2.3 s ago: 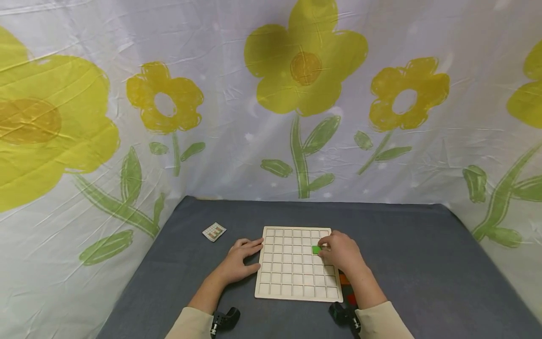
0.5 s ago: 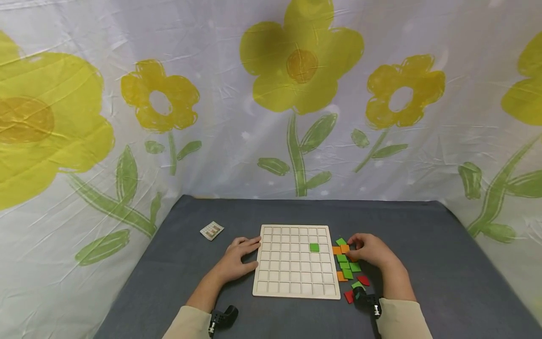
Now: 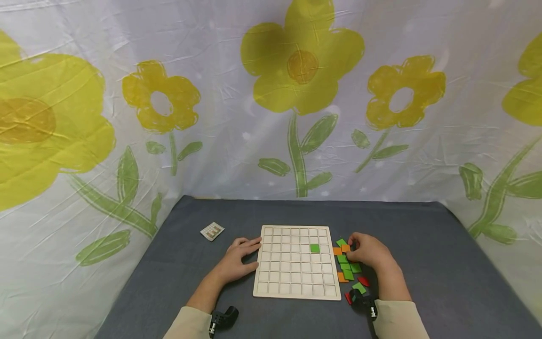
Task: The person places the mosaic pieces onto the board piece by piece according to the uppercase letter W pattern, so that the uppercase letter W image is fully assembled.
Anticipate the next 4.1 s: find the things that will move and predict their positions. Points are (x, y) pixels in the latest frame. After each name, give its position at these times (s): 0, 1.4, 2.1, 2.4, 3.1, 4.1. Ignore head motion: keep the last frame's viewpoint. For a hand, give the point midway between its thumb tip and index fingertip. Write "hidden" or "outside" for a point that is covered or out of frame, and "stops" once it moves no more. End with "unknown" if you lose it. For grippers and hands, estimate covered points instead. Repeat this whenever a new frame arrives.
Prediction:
orange square tile: (346, 248) (321, 250) (315, 258) stops
right hand: (340, 249) (317, 251) (311, 260) (310, 257) (312, 254) (336, 239)

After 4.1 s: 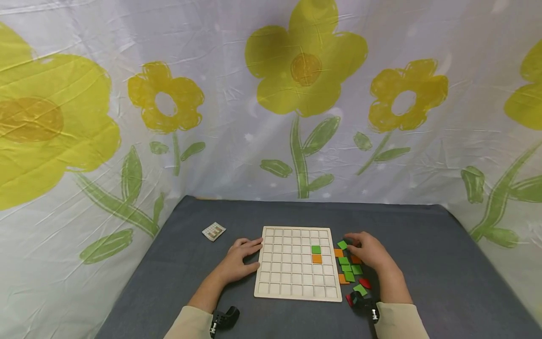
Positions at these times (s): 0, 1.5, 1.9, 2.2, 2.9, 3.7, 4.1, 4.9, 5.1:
green square tile: (342, 245) (331, 256) (322, 266) (317, 272) stops
right hand: (337, 241) (325, 255) (317, 264) (312, 271) (312, 271) (336, 275) (343, 297) (343, 297) (343, 291)

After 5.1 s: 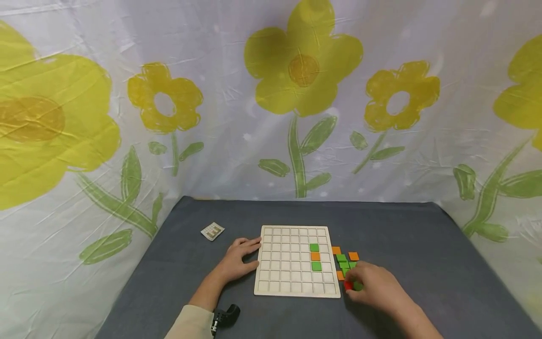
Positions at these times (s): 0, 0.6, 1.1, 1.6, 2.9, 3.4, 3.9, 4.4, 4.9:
red quarter-circle tile: (348, 285) (324, 275) (317, 279) stops
green square tile: (353, 265) (353, 265) (353, 265) (353, 265) (353, 265) (353, 265) (356, 265) (351, 254) (331, 254)
right hand: (341, 287) (320, 277) (310, 280) (309, 280) (337, 257) (348, 266) (350, 265) (345, 256) (326, 256)

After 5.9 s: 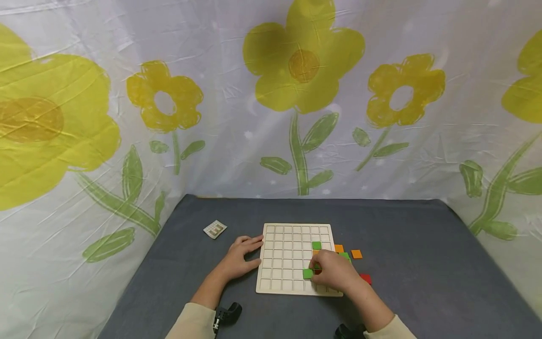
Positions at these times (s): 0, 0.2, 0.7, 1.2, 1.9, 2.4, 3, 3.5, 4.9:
orange square tile: (357, 253) (357, 253) (357, 253) (357, 253) (357, 253) (357, 255) (359, 255) (338, 249) (298, 274)
right hand: (305, 274) (303, 274) (304, 274) (313, 258) (349, 251) (352, 254) (355, 256) (333, 251) (295, 273)

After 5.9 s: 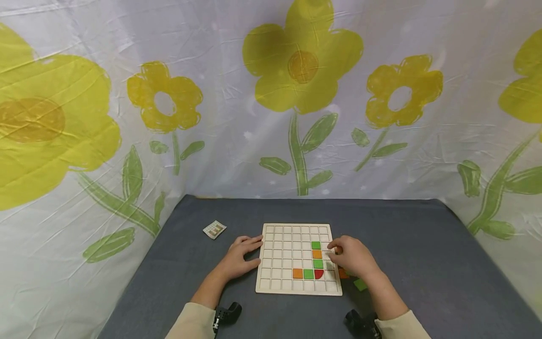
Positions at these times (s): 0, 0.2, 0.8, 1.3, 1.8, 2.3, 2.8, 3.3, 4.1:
green square tile: hidden hidden (343, 255) (338, 250) (312, 252) (297, 262) stops
right hand: (321, 252) (331, 251) (338, 255) (331, 250) (306, 252) (291, 261) (288, 261) (292, 256) (328, 241)

